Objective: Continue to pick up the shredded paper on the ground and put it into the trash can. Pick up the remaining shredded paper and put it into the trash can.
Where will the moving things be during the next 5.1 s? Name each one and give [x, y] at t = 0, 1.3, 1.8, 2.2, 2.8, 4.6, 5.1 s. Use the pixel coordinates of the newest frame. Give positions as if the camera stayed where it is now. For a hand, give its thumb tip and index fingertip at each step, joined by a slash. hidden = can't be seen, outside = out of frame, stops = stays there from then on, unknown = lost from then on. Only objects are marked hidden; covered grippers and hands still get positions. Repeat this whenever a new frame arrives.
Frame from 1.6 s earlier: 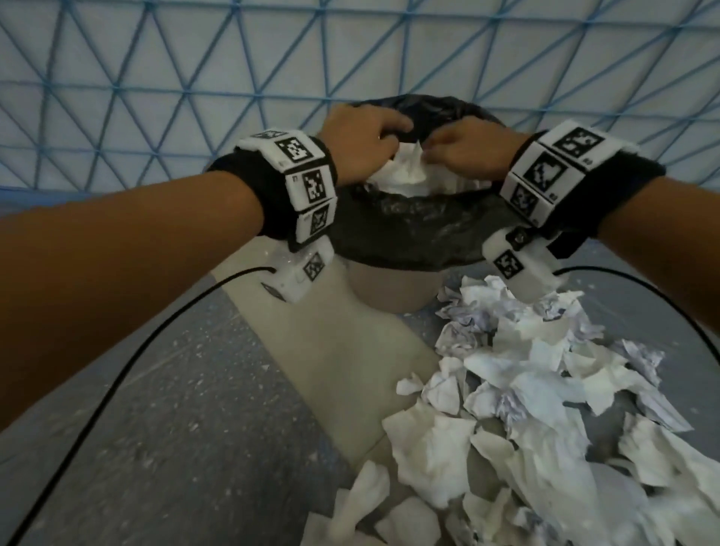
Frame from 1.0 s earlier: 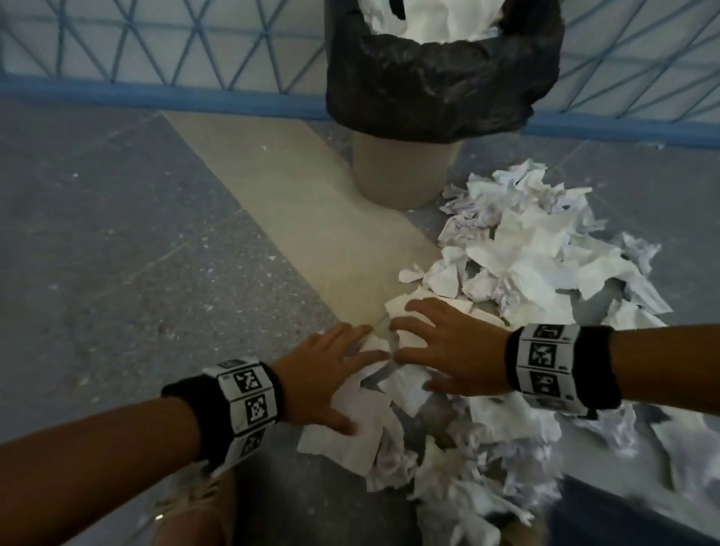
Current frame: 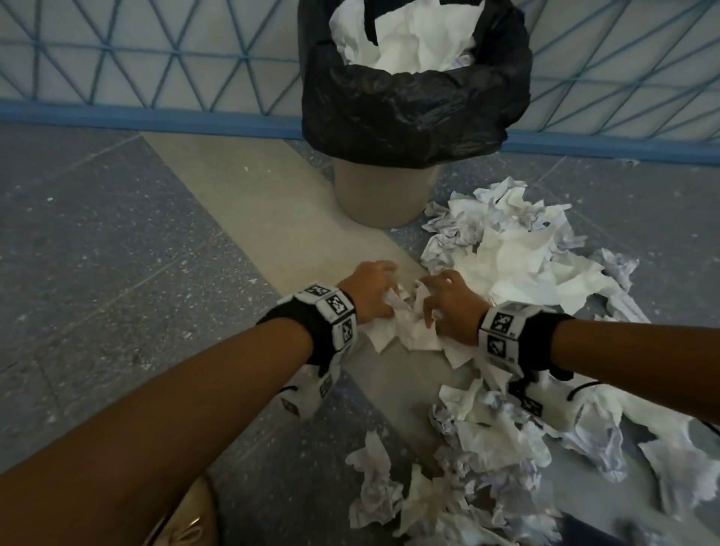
bunch of crumpled white paper: [412, 320] [401, 45] hidden hidden hidden hidden hidden
white paper scraps: [444, 507] [444, 507] [444, 507] [444, 507] [421, 462] hidden hidden
crumpled white paper scraps: [489, 428] [489, 428] [489, 428] [489, 428] [451, 410] hidden hidden
left hand: [393, 307]/[397, 286] [380, 46]/[375, 40] [358, 266]/[401, 227] outside [395, 445]/[415, 432] unknown
right hand: [433, 322]/[425, 321] [399, 66]/[406, 56] [475, 196]/[480, 152] outside/[480, 523] [467, 417]/[451, 402] [380, 211]/[385, 196] unknown

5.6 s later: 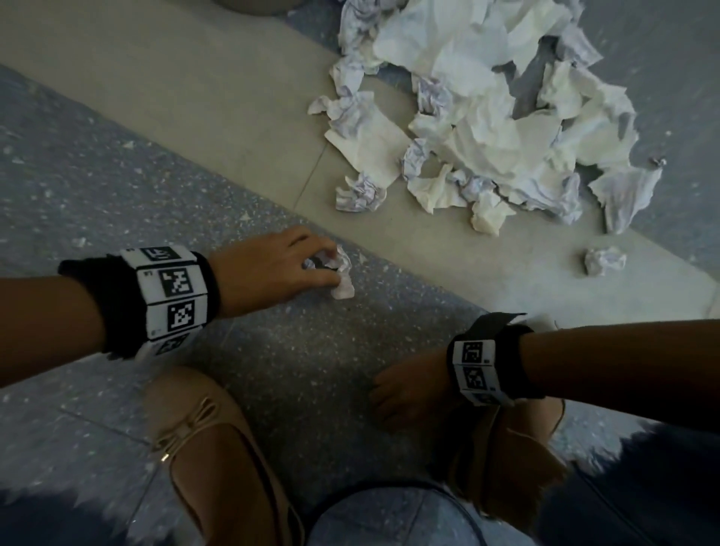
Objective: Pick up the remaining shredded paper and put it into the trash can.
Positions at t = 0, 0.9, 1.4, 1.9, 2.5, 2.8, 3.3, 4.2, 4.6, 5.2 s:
bunch of small paper scraps: [332, 268] [354, 126] [355, 122] hidden outside outside hidden hidden hidden hidden
bundle of torn white sheets: [492, 146] [492, 146] [492, 146] [492, 146] [492, 146] [492, 146] [494, 161] [461, 126] [447, 128] outside
left hand: [277, 299]/[322, 285] [334, 134]/[351, 83] [317, 121]/[322, 105] unknown
right hand: [396, 409]/[404, 406] [375, 172]/[366, 139] [385, 152]/[382, 141] unknown

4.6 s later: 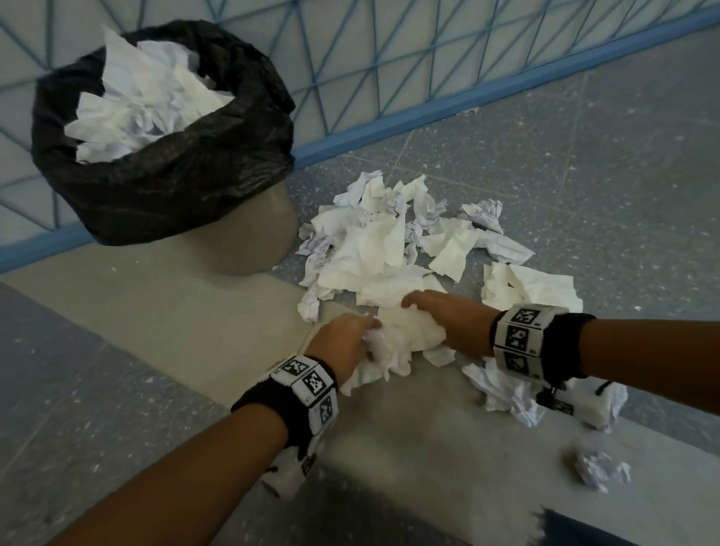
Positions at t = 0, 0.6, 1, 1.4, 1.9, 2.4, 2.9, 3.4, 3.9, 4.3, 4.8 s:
bundle of torn white sheets: [394, 338] [315, 261] [200, 92] [175, 113] [167, 114] [178, 114] [178, 114] [178, 114] hidden hidden hidden
small white paper wad: hidden hidden [251, 389] [251, 389] [251, 389] [251, 389] [284, 327] [305, 321] [5, 1] [89, 100] hidden
tapered white paper scrap: hidden [333, 388] [333, 388] [333, 388] [333, 388] [333, 388] [319, 370] [347, 352] outside [165, 95] hidden
left hand: [367, 341]/[380, 322] [266, 255]/[272, 240] [132, 113]/[127, 79] [158, 110]/[138, 110] [135, 137]/[135, 110] [269, 407]/[296, 340] [290, 338]/[297, 310] [312, 328]/[312, 312] [74, 36]/[58, 18] [124, 124]/[103, 81] [119, 100]/[142, 64]
right hand: [425, 337]/[401, 304] [365, 234]/[356, 221] [225, 46]/[219, 3] [159, 88]/[165, 91] [136, 88]/[155, 80] [371, 380]/[311, 396] [357, 373]/[326, 344] [363, 343]/[357, 332] [174, 3]/outside [196, 99]/[183, 74] [180, 104]/[196, 77]

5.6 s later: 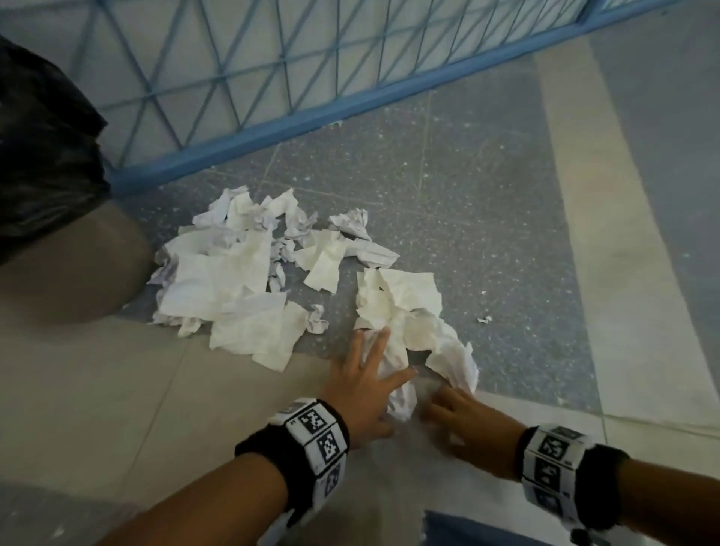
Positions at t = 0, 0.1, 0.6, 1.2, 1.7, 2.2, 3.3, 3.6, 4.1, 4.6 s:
crumpled printed paper: [394, 383] [387, 389] [356, 374] [316, 348] outside outside hidden hidden hidden hidden
crumpled white paper piece: [454, 362] [454, 362] [467, 343] [418, 337] outside outside hidden hidden hidden hidden
torn cream-white sheets: [402, 304] [402, 304] [402, 304] [402, 304] [402, 304] [402, 304] [386, 318] [395, 315] [398, 274] [368, 292]
left hand: [394, 423]/[414, 366] [379, 408]/[398, 375] [348, 368]/[359, 362] [319, 344]/[313, 346] outside outside [335, 345]/[342, 313] [393, 363]/[377, 310] [333, 278]/[336, 258] [306, 296]/[304, 293]
right hand: [434, 443]/[406, 406] [433, 418]/[413, 388] [450, 381]/[448, 367] [430, 357]/[406, 350] outside outside [392, 335]/[386, 290] [392, 357]/[381, 310] [395, 282]/[402, 271] [379, 283]/[368, 276]

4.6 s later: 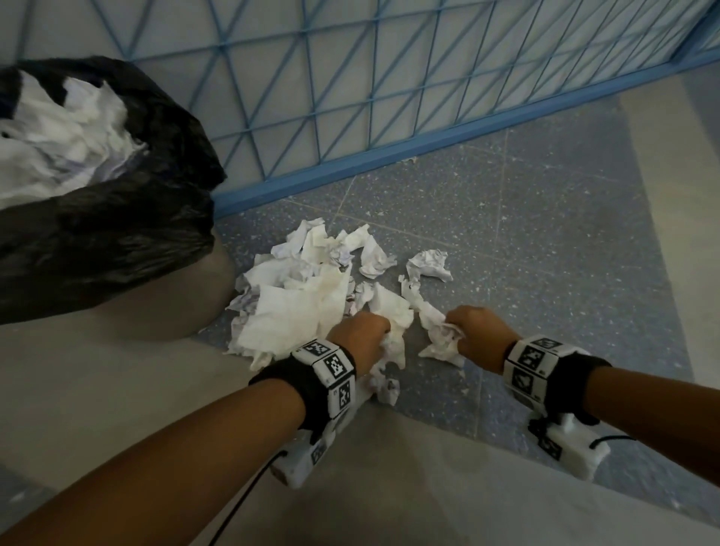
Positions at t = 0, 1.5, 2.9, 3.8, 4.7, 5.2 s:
torn cream-white sheets: [442, 341] [75, 163] hidden hidden hidden hidden
bunch of large white sheets: [295, 312] [295, 312] [310, 338] [103, 63] [69, 150] [42, 168]
left hand: [380, 341]/[378, 337] [36, 210]/[55, 208] [272, 368]/[278, 361] outside outside/[25, 145] unknown
right hand: [460, 335]/[445, 324] [6, 214]/[54, 181] [341, 347]/[317, 324] [187, 74]/outside [69, 150]/[59, 160] [27, 193]/[49, 183]

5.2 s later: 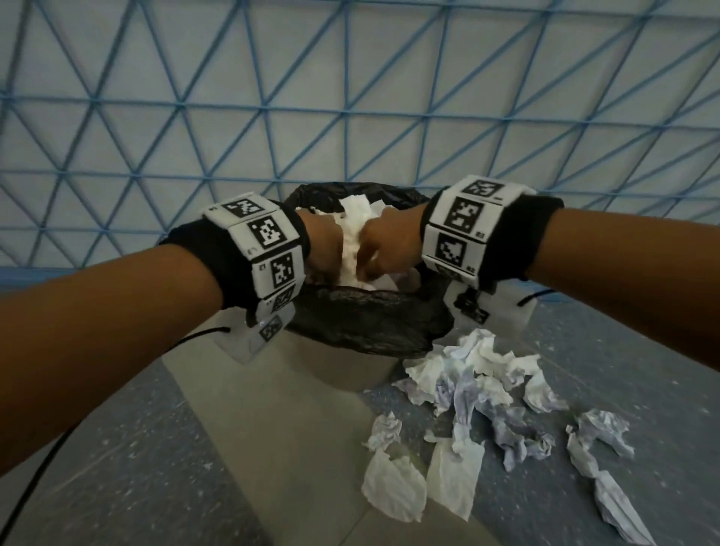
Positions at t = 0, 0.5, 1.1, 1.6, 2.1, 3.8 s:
bunch of large white sheets: [352, 248] [363, 254] [368, 250] [344, 255] [344, 255] hidden
clump of crumpled paper: [456, 366] [456, 366] [456, 366] [478, 360] [449, 381] [360, 251]
right hand: [362, 272]/[363, 264] [377, 288]/[376, 288] [409, 277]/[394, 261] [511, 315]/[496, 302] [468, 371]/[453, 361] [365, 280]/[361, 277]

